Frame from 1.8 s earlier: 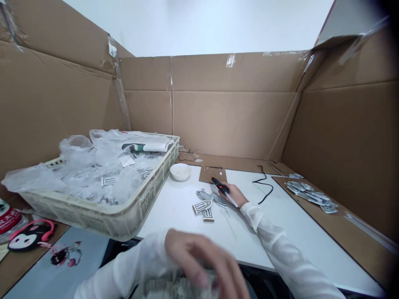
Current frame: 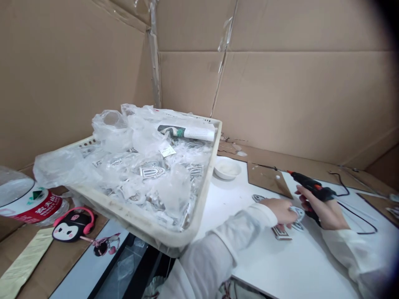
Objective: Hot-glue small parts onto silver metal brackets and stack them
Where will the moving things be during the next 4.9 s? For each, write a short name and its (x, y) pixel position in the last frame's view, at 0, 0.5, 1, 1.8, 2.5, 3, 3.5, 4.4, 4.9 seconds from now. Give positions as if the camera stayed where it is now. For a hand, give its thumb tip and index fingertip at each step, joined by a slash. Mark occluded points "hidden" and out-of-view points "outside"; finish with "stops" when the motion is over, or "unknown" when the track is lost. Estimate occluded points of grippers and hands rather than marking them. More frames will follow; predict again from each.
black and orange hot glue gun: (304, 187) (304, 186) (307, 185) (307, 185) (307, 184) (307, 186) (304, 184) (313, 185) (306, 188)
arched silver metal bracket: (295, 213) (254, 172) (288, 188) (288, 190) (287, 189) (290, 195) (289, 195) (289, 191) (276, 183)
left hand: (294, 218)/(296, 219) (262, 179)/(255, 176) (264, 179)/(263, 177) (231, 168)/(228, 169) (234, 164)/(232, 164) (292, 196)/(287, 194) (292, 196)/(290, 194) (290, 196)/(286, 199) unknown

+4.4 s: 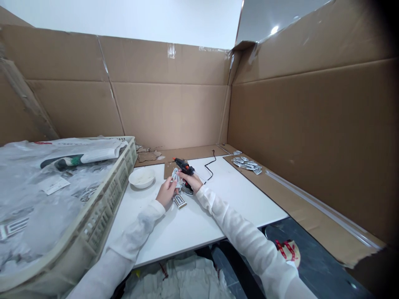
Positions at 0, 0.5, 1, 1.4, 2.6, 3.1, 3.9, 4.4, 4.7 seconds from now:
black and orange hot glue gun: (185, 167) (182, 170) (179, 174) (180, 173) (188, 167) (182, 170) (185, 167) (180, 175) (179, 175)
arched silver metal bracket: (176, 177) (169, 175) (162, 173) (163, 172) hidden (168, 177) (175, 182) (164, 179) (164, 179)

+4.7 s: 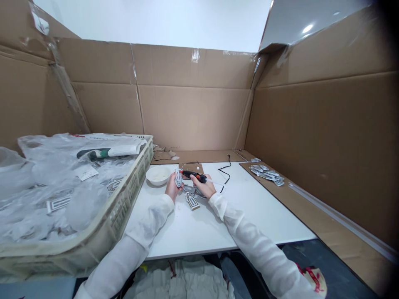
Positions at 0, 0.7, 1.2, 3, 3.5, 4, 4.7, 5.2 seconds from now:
black and orange hot glue gun: (195, 176) (195, 176) (196, 176) (225, 166) (191, 177) (200, 169) stops
arched silver metal bracket: (178, 179) (179, 178) (179, 178) (247, 160) stops
arched silver metal bracket: (188, 189) (188, 189) (188, 189) (188, 189) (188, 189) (188, 176) stops
left hand: (178, 173)/(182, 173) (179, 173)/(182, 173) (179, 173)/(182, 173) (159, 173)/(159, 175) (157, 173)/(158, 176) (174, 166)/(172, 168) (183, 178)/(183, 180) (190, 178)/(186, 182)
right hand: (191, 176)/(192, 183) (192, 175)/(192, 181) (192, 174)/(193, 182) (218, 165)/(221, 166) (190, 186)/(191, 181) (193, 175)/(197, 176) stops

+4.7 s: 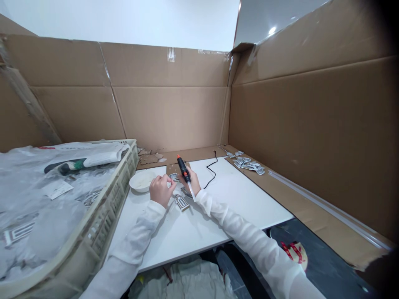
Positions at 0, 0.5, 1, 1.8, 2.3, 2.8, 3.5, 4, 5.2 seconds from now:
black and orange hot glue gun: (184, 169) (185, 169) (188, 169) (179, 177) (179, 177) (180, 176) (180, 176) (190, 168) (182, 176)
arched silver metal bracket: (175, 178) (174, 178) (171, 177) (161, 177) (162, 178) (161, 177) (162, 177) (165, 175) (165, 183)
left hand: (170, 181)/(170, 183) (177, 180)/(173, 184) (178, 178)/(173, 180) (166, 175)/(164, 180) stops
right hand: (181, 177)/(182, 175) (179, 175)/(182, 175) (179, 172)/(181, 177) (177, 177)/(179, 185) (177, 176)/(181, 185) (177, 176)/(183, 184) (177, 175)/(181, 184) (186, 167)/(185, 173) (179, 175)/(183, 186)

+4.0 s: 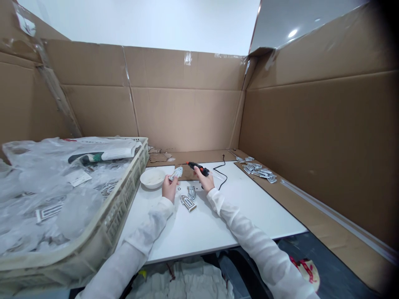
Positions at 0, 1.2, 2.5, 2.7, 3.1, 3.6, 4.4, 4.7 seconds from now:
black and orange hot glue gun: (199, 169) (192, 176) (197, 170) (193, 171) (207, 160) (201, 163) (192, 168) (197, 166)
arched silver metal bracket: (176, 174) (176, 180) (179, 178) (178, 179) (192, 166) (213, 160) (238, 152) (238, 152)
left hand: (177, 176)/(174, 179) (176, 174)/(174, 177) (175, 174)/(172, 178) (175, 175)/(172, 178) (170, 168)/(167, 168) (156, 175)/(156, 177) (178, 172)/(177, 173) (184, 176)/(185, 176)
right hand: (196, 168)/(195, 173) (188, 174)/(192, 186) (188, 173)/(187, 177) (186, 179)/(186, 180) (198, 167)/(200, 167) unknown

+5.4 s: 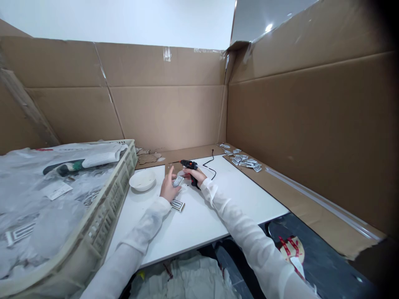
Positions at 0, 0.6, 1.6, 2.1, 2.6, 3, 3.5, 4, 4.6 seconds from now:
black and orange hot glue gun: (190, 165) (185, 167) (180, 172) (180, 172) (180, 171) (181, 171) (187, 167) (180, 173) (180, 173)
arched silver metal bracket: (178, 180) (174, 177) (165, 176) (166, 176) (166, 175) (166, 175) (165, 172) stops
left hand: (180, 187)/(173, 166) (178, 179)/(166, 161) (167, 170)/(165, 175) stops
right hand: (182, 169)/(183, 168) (177, 171)/(180, 172) (176, 172)/(180, 180) (177, 172)/(182, 180) (177, 172)/(183, 181) (178, 171)/(183, 179) (182, 167)/(183, 175) (176, 174)/(179, 181) (176, 173)/(181, 182)

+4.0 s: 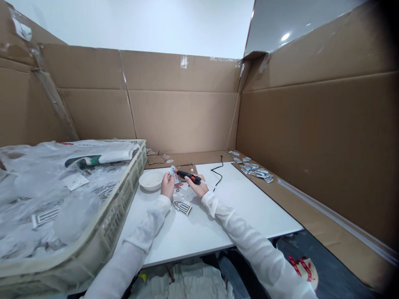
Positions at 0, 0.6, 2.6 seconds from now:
black and orange hot glue gun: (189, 176) (189, 176) (225, 166)
arched silver metal bracket: (174, 174) (174, 174) (239, 150)
left hand: (174, 175)/(174, 174) (175, 173)/(174, 174) (154, 179)/(154, 178)
right hand: (185, 177)/(187, 184) (185, 176)/(189, 185) (220, 160)/(219, 163)

